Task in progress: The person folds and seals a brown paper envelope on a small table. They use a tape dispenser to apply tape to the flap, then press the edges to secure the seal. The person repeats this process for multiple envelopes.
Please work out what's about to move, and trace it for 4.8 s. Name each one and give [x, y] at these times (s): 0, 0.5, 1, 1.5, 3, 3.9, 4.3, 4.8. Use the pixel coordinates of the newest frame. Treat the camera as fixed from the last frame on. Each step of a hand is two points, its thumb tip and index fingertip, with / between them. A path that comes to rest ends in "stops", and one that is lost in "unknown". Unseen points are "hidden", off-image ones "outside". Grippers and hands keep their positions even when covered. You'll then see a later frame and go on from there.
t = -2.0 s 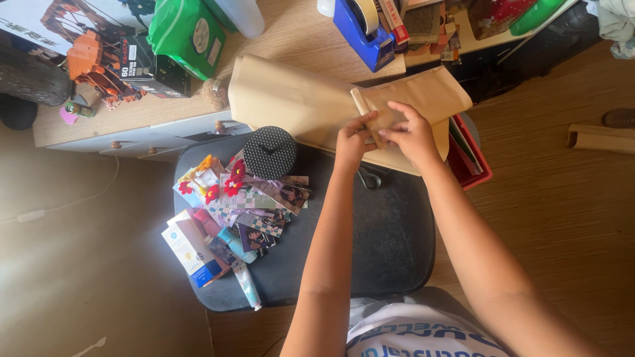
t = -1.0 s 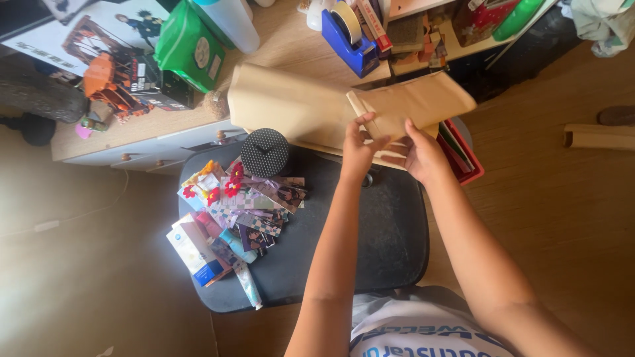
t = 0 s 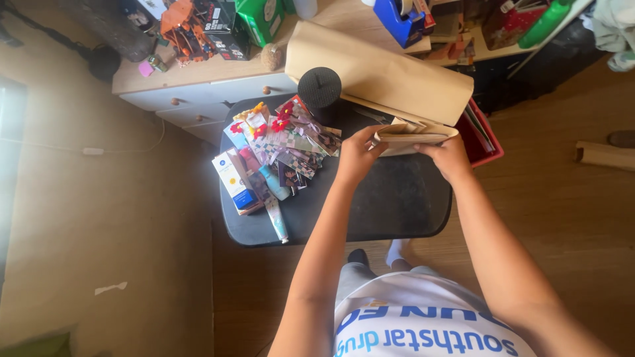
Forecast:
brown paper envelope: [415, 138] [395, 148] [388, 161] [383, 134] [371, 164] [371, 171] [373, 167] [361, 162]
left hand: [388, 146]/[384, 120] [398, 136]/[391, 129] [383, 130]/[378, 120] [369, 179]/[377, 171] [387, 165]/[388, 150] [391, 164]/[394, 143] [368, 181]/[367, 173] [354, 212]/[355, 201]
right hand: [416, 148]/[420, 133] [391, 152]/[397, 130] [403, 131]/[400, 121] [407, 175]/[393, 167] [399, 167]/[396, 153] [408, 149]/[408, 135] [397, 174]/[396, 169] [378, 211]/[379, 195]

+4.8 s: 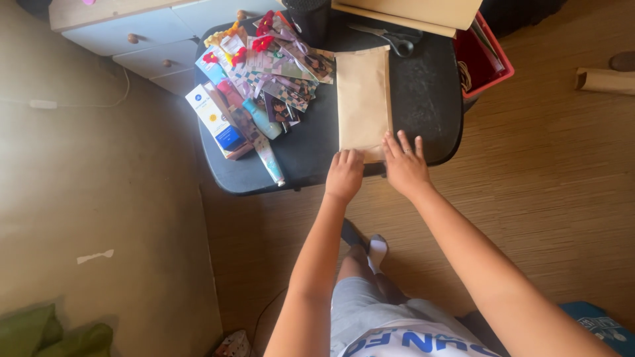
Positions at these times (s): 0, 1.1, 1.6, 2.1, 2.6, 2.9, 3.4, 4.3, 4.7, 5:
brown paper envelope: [363, 104] [367, 97] [372, 100] [379, 103] [382, 99] [382, 96] [383, 100] [383, 98] [383, 101] [382, 103]
left hand: [361, 164]/[360, 151] [364, 169]/[365, 149] [367, 171]/[364, 152] [366, 168]/[368, 164] [370, 164]/[375, 156] [381, 165]/[387, 153] [388, 166]/[396, 150] [389, 169]/[400, 151] [390, 165]/[390, 164] [379, 171]/[379, 168]
right hand: [388, 159]/[386, 140] [378, 171]/[377, 145] [393, 167]/[384, 150] [406, 166]/[398, 161] [411, 158]/[407, 154] [413, 163]/[405, 154] [414, 164]/[412, 155] [418, 172]/[406, 157] [412, 167]/[405, 158] [407, 166]/[402, 163]

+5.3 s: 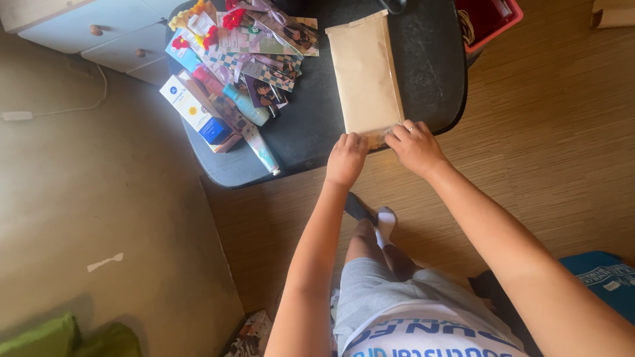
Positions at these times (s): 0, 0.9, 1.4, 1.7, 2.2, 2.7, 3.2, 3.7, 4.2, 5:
left hand: [363, 149]/[365, 143] [365, 148]/[367, 146] [357, 144]/[349, 147] [375, 155]/[372, 146] [385, 160]/[383, 138] [392, 160]/[389, 136] [395, 161]/[391, 133] [396, 162]/[395, 134] [398, 158]/[394, 130] [373, 140]/[372, 142]
right hand: [396, 143]/[390, 140] [387, 145]/[383, 142] [380, 139]/[386, 139] [378, 134]/[390, 121] [402, 135]/[403, 133] [402, 132]/[402, 130] [405, 133]/[409, 129] [409, 129]/[410, 130] [408, 127]/[413, 125] [396, 133]/[397, 134]

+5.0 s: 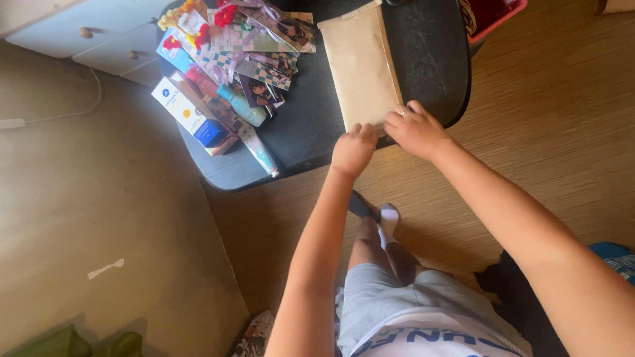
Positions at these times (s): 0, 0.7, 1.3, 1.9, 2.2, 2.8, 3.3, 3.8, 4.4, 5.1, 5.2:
brown paper envelope: [361, 69] [363, 64] [361, 66] [360, 65] [359, 68] [356, 68] [360, 72] [355, 77] outside outside outside
left hand: [371, 139]/[370, 141] [360, 128]/[358, 129] [367, 130]/[362, 119] [389, 145]/[381, 118] [390, 146]/[380, 118] [394, 144]/[386, 116] [364, 139]/[365, 118] [317, 129]/[302, 108] outside outside outside
right hand: [394, 132]/[395, 133] [392, 122]/[392, 121] [385, 117]/[388, 114] [399, 116]/[400, 113] [401, 103]/[400, 103] [403, 111]/[406, 112] [377, 132]/[385, 132] [333, 144]/[334, 143] outside outside outside

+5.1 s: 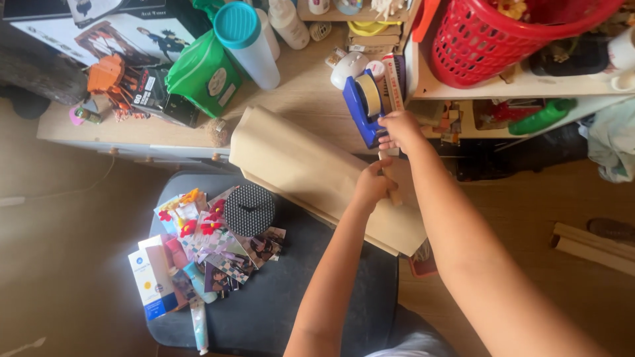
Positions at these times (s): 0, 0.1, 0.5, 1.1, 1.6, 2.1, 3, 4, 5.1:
brown paper envelope: [417, 180] [413, 177] [411, 177] [387, 202] [357, 229] [359, 233] [350, 221] [326, 227] [329, 186]
piece of clear tape: hidden [381, 118] [385, 133] [375, 169] [337, 215] [334, 210] hidden hidden hidden
left hand: [394, 186]/[390, 161] [395, 186]/[391, 161] [395, 186]/[392, 161] [361, 207]/[354, 173] [335, 232]/[325, 191] [336, 238]/[321, 192] [326, 217]/[312, 183] [306, 200]/[299, 173] [325, 204]/[325, 198]
right hand: [380, 119]/[379, 122] [385, 120]/[384, 123] [390, 132]/[389, 132] [376, 161]/[375, 158] [337, 213]/[345, 191] [332, 203]/[347, 190] [326, 210]/[350, 214] [316, 257]/[314, 210] [373, 196]/[372, 188]

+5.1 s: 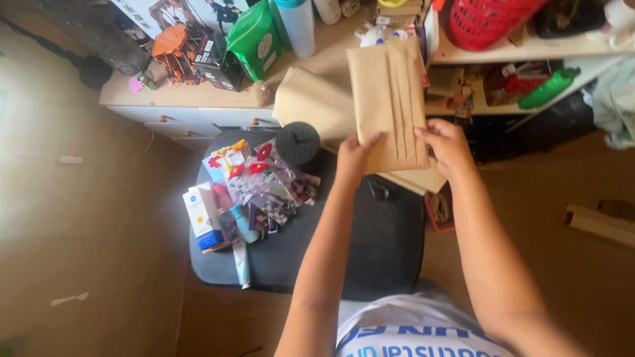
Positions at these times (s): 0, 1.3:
brown paper envelope: [388, 105] [369, 58]
left hand: [376, 134]/[373, 135] [461, 147]/[458, 146]
right hand: [416, 131]/[414, 128] [470, 157]/[475, 154]

